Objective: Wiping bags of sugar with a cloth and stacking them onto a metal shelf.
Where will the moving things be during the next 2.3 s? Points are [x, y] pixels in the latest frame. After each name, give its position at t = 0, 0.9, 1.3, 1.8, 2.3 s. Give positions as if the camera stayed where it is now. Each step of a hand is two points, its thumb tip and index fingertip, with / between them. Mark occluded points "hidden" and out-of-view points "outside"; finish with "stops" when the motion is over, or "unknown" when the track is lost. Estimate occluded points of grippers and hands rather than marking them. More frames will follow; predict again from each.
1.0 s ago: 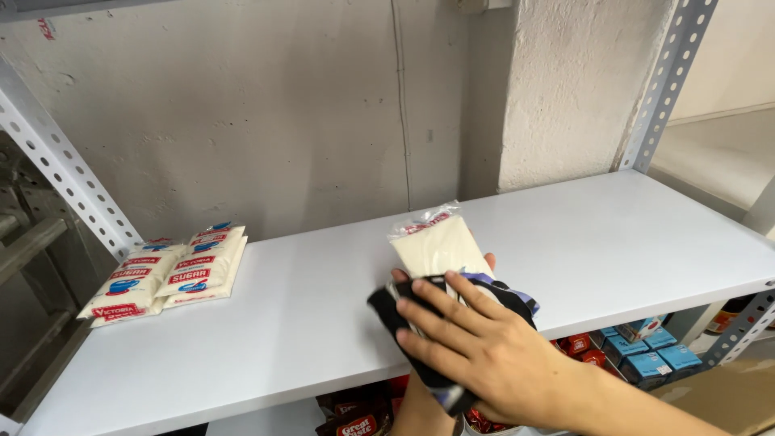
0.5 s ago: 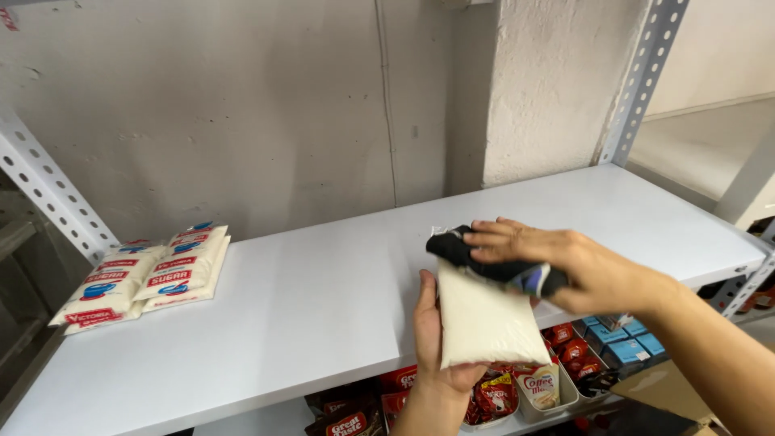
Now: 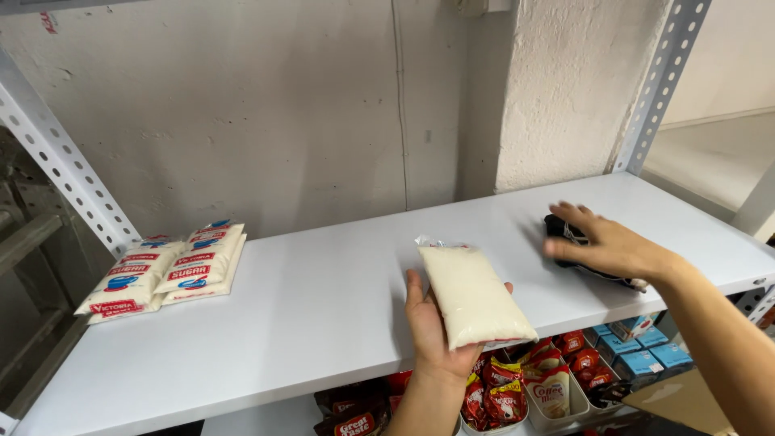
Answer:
white Victoria sugar bag: [473, 294] [497, 261] [461, 253] [431, 252] [418, 274]
black patterned cloth: [590, 252] [593, 252] [593, 252] [593, 252] [564, 253]
left hand: [412, 271]/[460, 247] [473, 249]/[431, 220] [445, 248]/[408, 200] [416, 243]/[374, 216] [411, 261]/[403, 217]
right hand: [545, 253]/[552, 213] [529, 249]/[503, 232] [497, 232]/[484, 220] [495, 237]/[489, 206] [548, 272]/[542, 233]

